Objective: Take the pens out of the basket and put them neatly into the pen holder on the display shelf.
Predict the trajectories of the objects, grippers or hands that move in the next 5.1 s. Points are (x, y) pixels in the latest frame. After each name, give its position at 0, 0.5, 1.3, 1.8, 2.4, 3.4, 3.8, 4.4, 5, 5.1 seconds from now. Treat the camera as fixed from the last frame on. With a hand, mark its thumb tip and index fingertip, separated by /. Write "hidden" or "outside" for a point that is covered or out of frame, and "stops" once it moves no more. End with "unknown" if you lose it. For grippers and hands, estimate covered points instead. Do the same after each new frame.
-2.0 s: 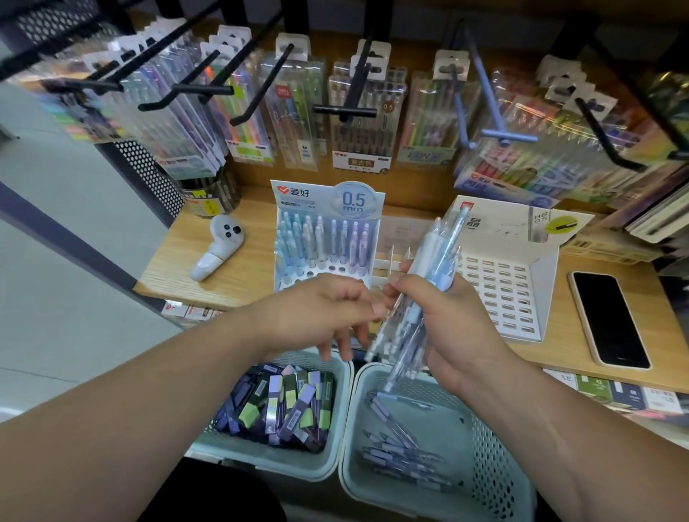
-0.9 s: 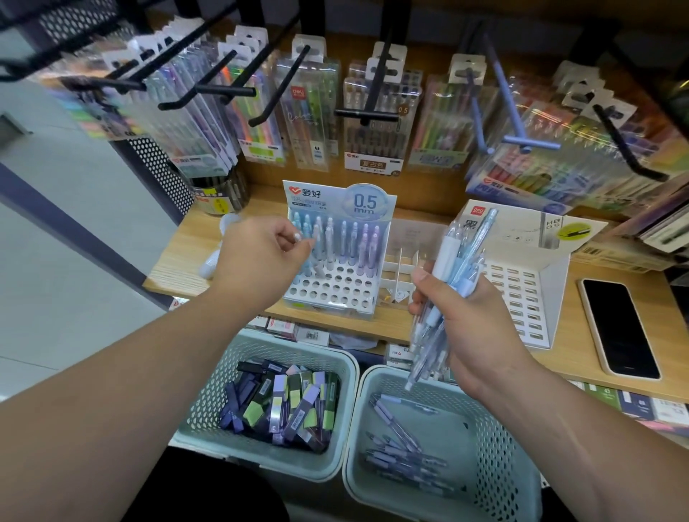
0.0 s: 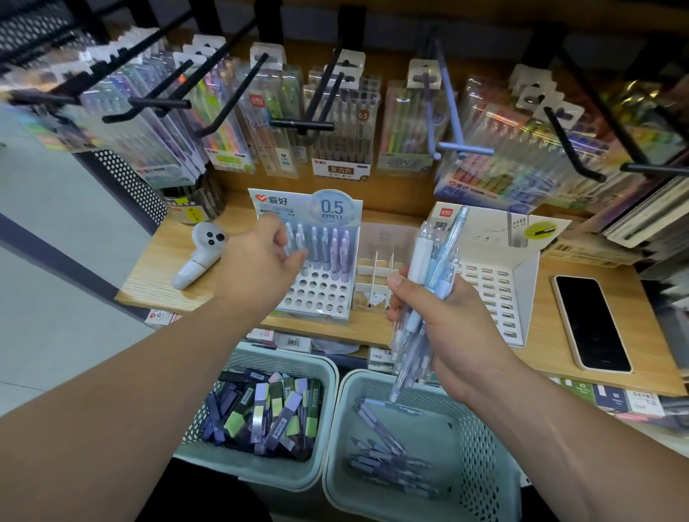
bunch of blue and white pens: (426, 299) (389, 320) (410, 302) (412, 305) (412, 308) (408, 311) (403, 311) (386, 322) (398, 306) (399, 305)
white pen: hidden (371, 293) (316, 222) (304, 264) (286, 262) (293, 257) (292, 251) hidden hidden hidden
white pen: hidden hidden (400, 283) (402, 286) (402, 286) (397, 286) (392, 289) (367, 296) (337, 250) (339, 237)
left hand: (301, 249)/(280, 247) (374, 286)/(357, 303) (338, 260)/(341, 270) (291, 250)/(290, 259) (277, 257)/(286, 249) (286, 246)/(290, 226) (301, 242)/(298, 236) (374, 291)/(363, 304) (329, 235)/(342, 231) (352, 254)/(362, 258)
right hand: (388, 278)/(393, 269) (345, 315)/(346, 302) (368, 292)/(377, 287) (372, 295)/(380, 282) (374, 300)/(380, 284) (371, 302)/(375, 291) (367, 303)/(369, 291) (354, 317)/(346, 306) (360, 294)/(367, 288) (362, 289)/(370, 284)

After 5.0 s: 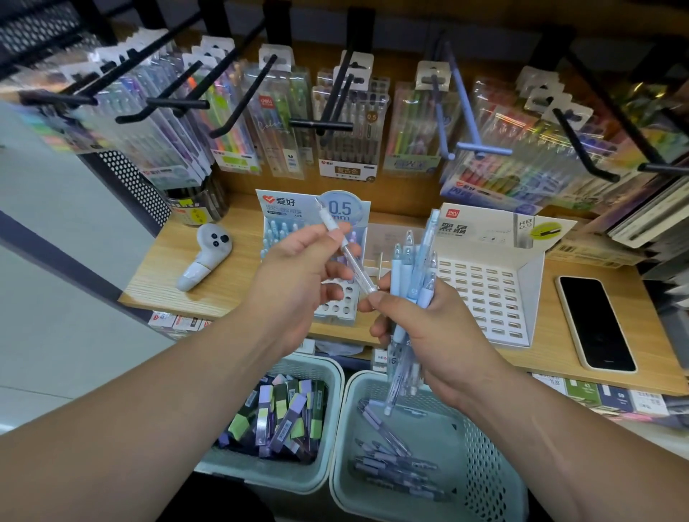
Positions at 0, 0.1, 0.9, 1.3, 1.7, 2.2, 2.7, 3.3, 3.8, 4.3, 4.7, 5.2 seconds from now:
bunch of blue and white pens: (409, 307) (410, 305) (417, 307) (410, 312) (415, 310) (424, 309) (422, 310) (425, 299) (434, 293) (431, 298) (417, 305) (423, 308)
white pen: (347, 251) (349, 238) (313, 256) (286, 290) (275, 270) (286, 269) (293, 262) hidden hidden hidden hidden hidden
light blue pen: hidden hidden hidden hidden hidden hidden hidden (411, 292) (403, 279) (374, 269) (252, 266) (265, 265)
left hand: (339, 235)/(352, 232) (362, 254)/(372, 259) (278, 263)/(303, 273) (264, 268)/(273, 270) (276, 250)/(268, 247) (285, 250)/(282, 245) (306, 253)/(291, 244) (393, 346)/(380, 361) (366, 325)/(368, 337) (323, 285)/(338, 273) (251, 265)/(256, 266) (265, 256)/(270, 250)
right hand: (371, 295)/(378, 288) (373, 290)/(381, 284) (379, 294)/(385, 289) (372, 299)/(377, 292) (374, 298)/(380, 289) (384, 296)/(391, 288) (388, 295)/(387, 286) (394, 285)/(392, 268) (404, 275)/(401, 265) (399, 277)/(392, 274) (384, 287)/(381, 282) (389, 295)/(385, 288)

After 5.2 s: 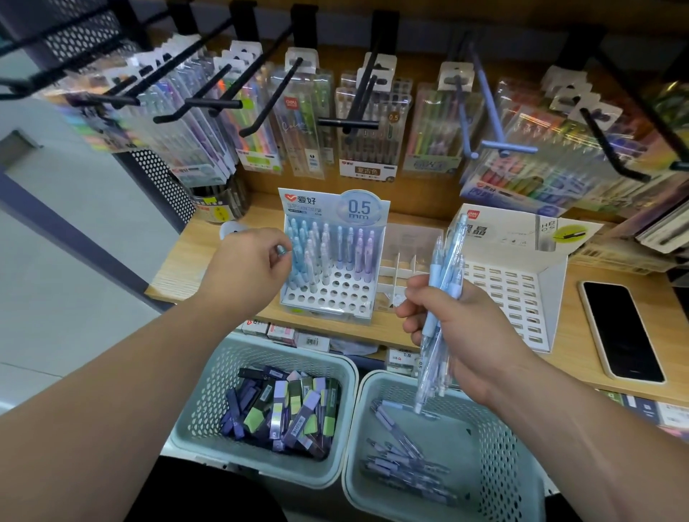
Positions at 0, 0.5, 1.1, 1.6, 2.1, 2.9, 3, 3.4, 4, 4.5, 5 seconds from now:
bunch of blue and white pens: (440, 307) (437, 311) (451, 297) (464, 295) (433, 314) (428, 317) (427, 317) (425, 303) (443, 307) (453, 307) (457, 304)
light blue pen: hidden hidden (437, 292) (407, 279) (264, 267) (278, 272) (277, 271) (281, 275) (281, 275) hidden hidden
white pen: hidden hidden hidden hidden hidden (420, 284) (416, 285) (412, 290) (416, 288) (319, 272) (309, 279)
left hand: (286, 252)/(291, 247) (296, 251)/(285, 241) (413, 336)/(406, 337) (363, 291)/(369, 297) (265, 263)/(255, 280) (281, 266)/(262, 283) (283, 270)/(265, 285) (365, 304)/(360, 323) (381, 318)/(386, 327) (308, 264)/(314, 270) (302, 266)/(288, 288)
right hand: (407, 293)/(403, 286) (404, 295)/(398, 285) (422, 267)/(422, 267) (447, 246)/(437, 259) (399, 275)/(400, 285) (394, 279)/(396, 292) (392, 282)/(391, 286) (398, 274)/(390, 270) (419, 270)/(410, 269) (426, 272)/(417, 273) (427, 270)/(420, 270)

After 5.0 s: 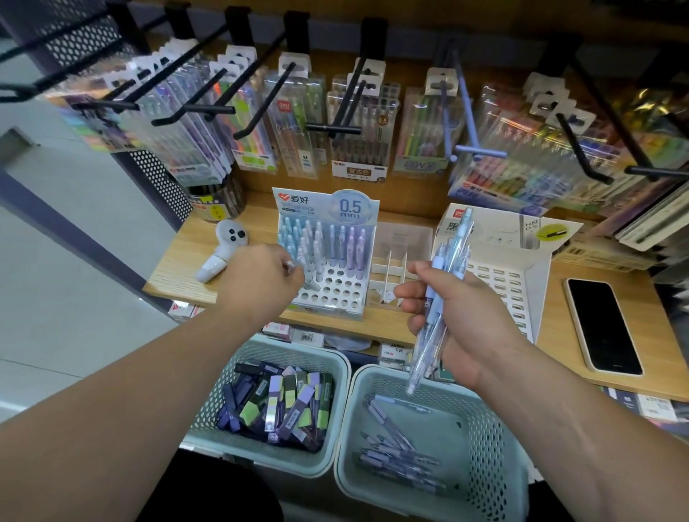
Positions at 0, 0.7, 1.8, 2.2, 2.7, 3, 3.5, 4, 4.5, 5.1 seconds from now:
bunch of blue and white pens: (440, 298) (441, 289) (460, 282) (448, 291) (459, 292) (464, 295) (472, 297) (457, 304) (439, 310) (433, 312)
periwinkle pen: hidden hidden (397, 264) (382, 262) (312, 245) (323, 244) (322, 245) (325, 240) (321, 247) hidden
light blue pen: hidden hidden hidden hidden hidden hidden hidden (451, 276) (433, 281) (425, 279)
left hand: (296, 263)/(281, 283) (364, 255)/(353, 272) (358, 282)/(368, 276) (346, 264)/(349, 264) (319, 242)/(317, 243) (325, 239)/(325, 238) (320, 233)/(322, 239) (336, 230)/(327, 225) (319, 231)/(313, 230) (370, 220)/(367, 244)
right hand: (413, 267)/(407, 266) (419, 253)/(408, 261) (440, 240)/(432, 250) (418, 252)/(414, 257) (427, 262)/(421, 271) (431, 263)/(425, 271) (439, 266)/(440, 276) (426, 271)/(417, 283) (409, 276)/(400, 290) (403, 284)/(394, 291)

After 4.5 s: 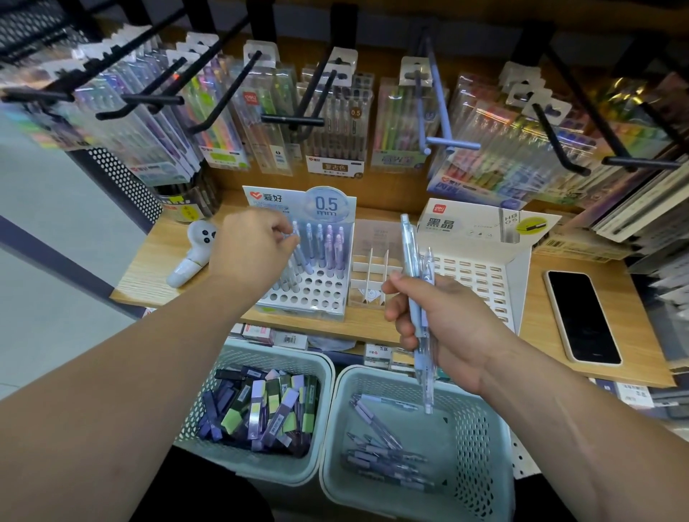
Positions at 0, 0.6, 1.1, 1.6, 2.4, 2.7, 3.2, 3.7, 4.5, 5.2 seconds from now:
bunch of blue and white pens: (420, 310) (413, 312) (401, 334) (388, 332) (396, 331) (394, 332) (377, 344) (395, 338) (429, 334) (430, 303)
light blue pen: (412, 280) (405, 278) (360, 289) (275, 262) (259, 272) (264, 281) hidden hidden hidden hidden
periwinkle pen: hidden hidden hidden hidden hidden hidden (363, 326) (355, 298) (315, 249) hidden
left hand: (294, 231)/(289, 229) (346, 218)/(344, 243) (344, 260)/(344, 279) (249, 234)/(261, 248) (257, 259)/(240, 283) (268, 270)/(256, 276) (363, 282)/(357, 300) (334, 253)/(340, 266) (307, 234)/(303, 247) (385, 266)/(382, 294)
right hand: (388, 275)/(379, 290) (382, 284)/(374, 292) (364, 281)/(356, 295) (355, 291)/(347, 297) (365, 283)/(355, 294) (362, 284)/(352, 296) (335, 310)/(325, 317) (347, 291)/(338, 295) (385, 284)/(374, 288) (433, 247)/(409, 260)

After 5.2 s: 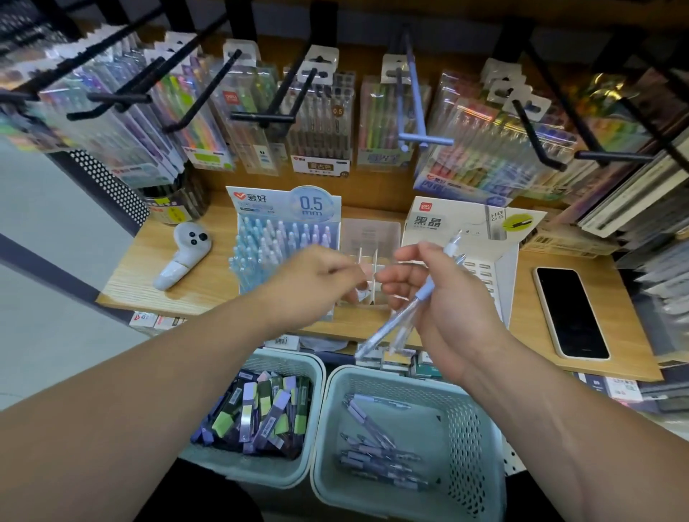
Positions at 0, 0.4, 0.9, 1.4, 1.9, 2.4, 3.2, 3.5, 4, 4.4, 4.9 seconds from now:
periwinkle pen: (407, 309) (404, 299) (343, 267) (282, 254) (290, 250) (294, 257) hidden hidden hidden hidden hidden
white pen: hidden (419, 295) (423, 296) (421, 302) (433, 297) (404, 286) (283, 281) (247, 273) (258, 274) stops
left hand: (370, 264)/(367, 293) (372, 334)/(377, 336) (304, 264)/(312, 267) (275, 237)/(265, 257) (283, 235)/(273, 255) (299, 236)/(288, 247) (256, 257)/(258, 269) (240, 255)/(229, 270) (259, 257)/(245, 256) (267, 265)/(254, 261) (260, 262)/(240, 254)
right hand: (417, 245)/(393, 258) (419, 241)/(391, 259) (374, 242)/(398, 271) (391, 252)/(381, 270) (400, 250)/(388, 269) (424, 245)/(386, 274) (322, 292)/(328, 294) (329, 297)/(335, 296) (293, 259)/(294, 254) (268, 259)/(272, 249) (274, 257)/(269, 247)

